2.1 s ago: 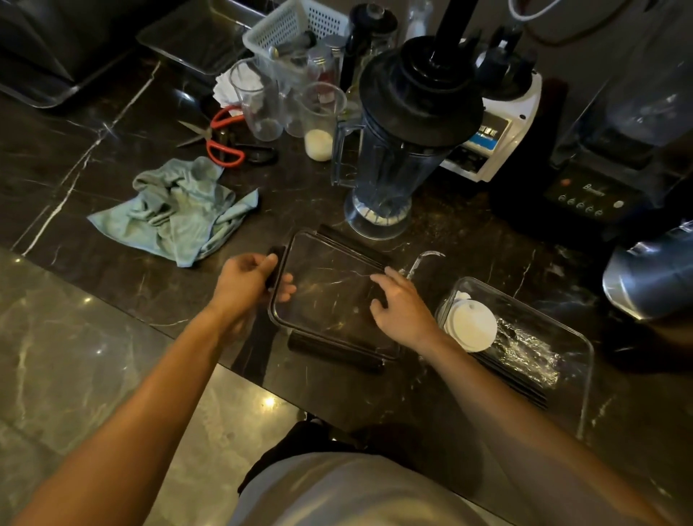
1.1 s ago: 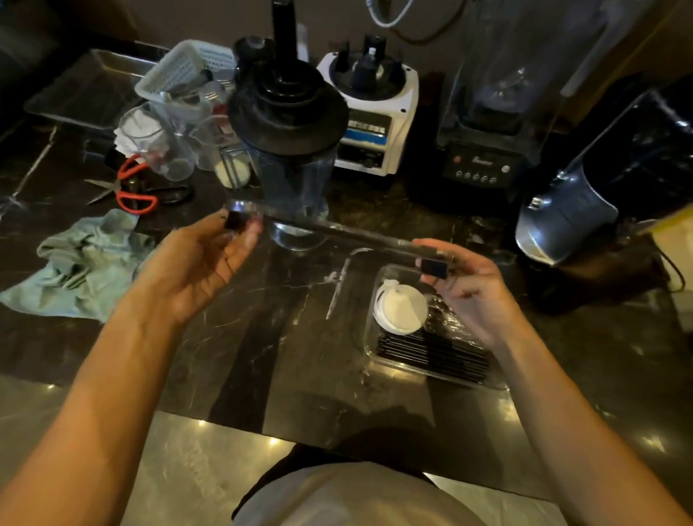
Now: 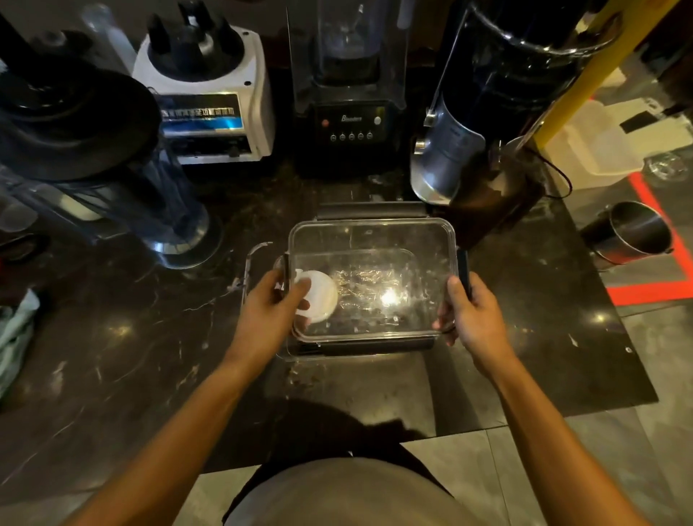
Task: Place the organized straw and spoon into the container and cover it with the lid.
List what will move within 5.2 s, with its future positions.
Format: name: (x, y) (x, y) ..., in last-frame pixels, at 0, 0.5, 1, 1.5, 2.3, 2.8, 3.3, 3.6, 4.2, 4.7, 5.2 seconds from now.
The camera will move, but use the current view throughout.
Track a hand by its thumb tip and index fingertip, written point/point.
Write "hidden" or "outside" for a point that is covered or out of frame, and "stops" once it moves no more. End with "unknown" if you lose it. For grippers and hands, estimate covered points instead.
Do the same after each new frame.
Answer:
clear lid with black latches: (371, 279) (355, 304) (351, 304) (350, 303) (348, 303) (349, 299) stops
left hand: (299, 275)/(303, 280) (285, 290)/(278, 304) (274, 296)/(275, 294) (268, 295)/(273, 306) (270, 297)/(272, 296) (302, 286)/(295, 263) (369, 275)/(360, 235) (368, 276)/(360, 236) (367, 276)/(358, 239) (299, 308)/(267, 278) (292, 333)/(293, 323)
right hand: (453, 280)/(445, 290) (436, 291)/(431, 302) (432, 288)/(429, 305) (429, 289)/(426, 305) (427, 290)/(422, 296) (402, 296)/(417, 281) (377, 360)/(389, 302) (378, 359)/(391, 303) (376, 356)/(390, 304) (409, 307)/(415, 295) (413, 315)/(406, 316)

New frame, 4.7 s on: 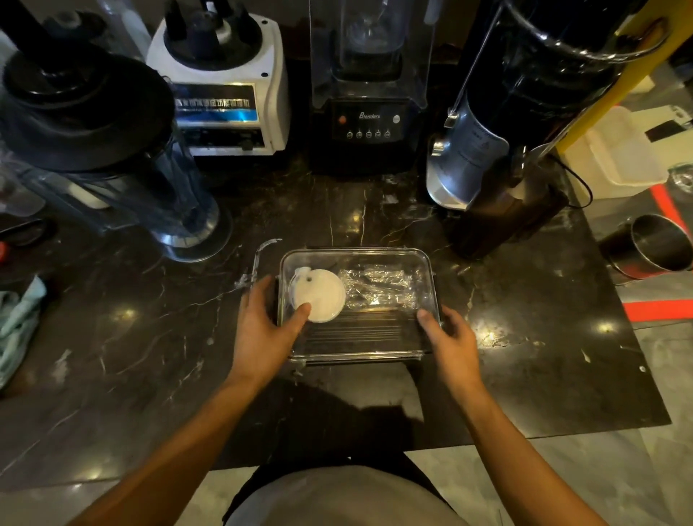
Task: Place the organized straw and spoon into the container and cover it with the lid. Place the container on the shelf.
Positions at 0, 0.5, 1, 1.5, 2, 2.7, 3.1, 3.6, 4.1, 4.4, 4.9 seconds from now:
clear lid with black latches: (357, 302) (358, 300) (363, 260) (399, 87) hidden hidden hidden hidden hidden hidden hidden
clear rectangular container with straws and spoons: (357, 306) (358, 308) (363, 271) (402, 121) hidden hidden hidden hidden hidden hidden hidden
left hand: (308, 310)/(276, 277) (300, 336)/(301, 325) (306, 299)/(299, 282) (288, 137)/(288, 115) unknown
right hand: (421, 315)/(427, 303) (424, 323)/(416, 323) (436, 290)/(426, 284) (542, 137)/(497, 160) unknown

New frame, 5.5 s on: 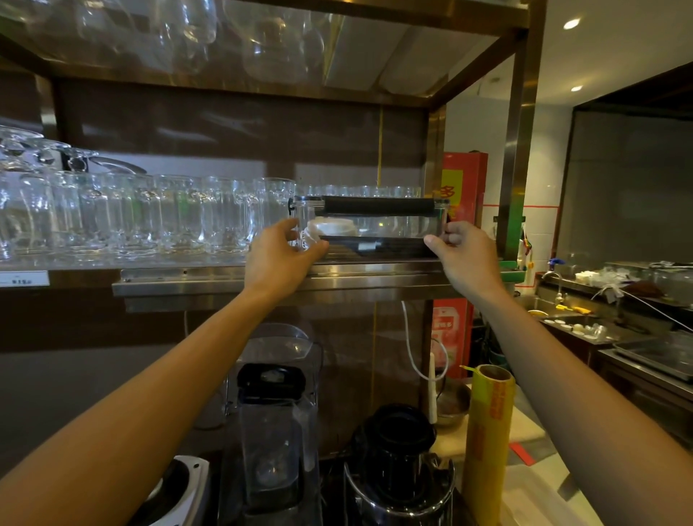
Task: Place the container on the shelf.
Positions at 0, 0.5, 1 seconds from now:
left hand: (327, 240)/(296, 213) (326, 240)/(296, 213) (315, 265)/(300, 226)
right hand: (428, 232)/(442, 221) (430, 233)/(441, 226) (422, 249)/(432, 231)

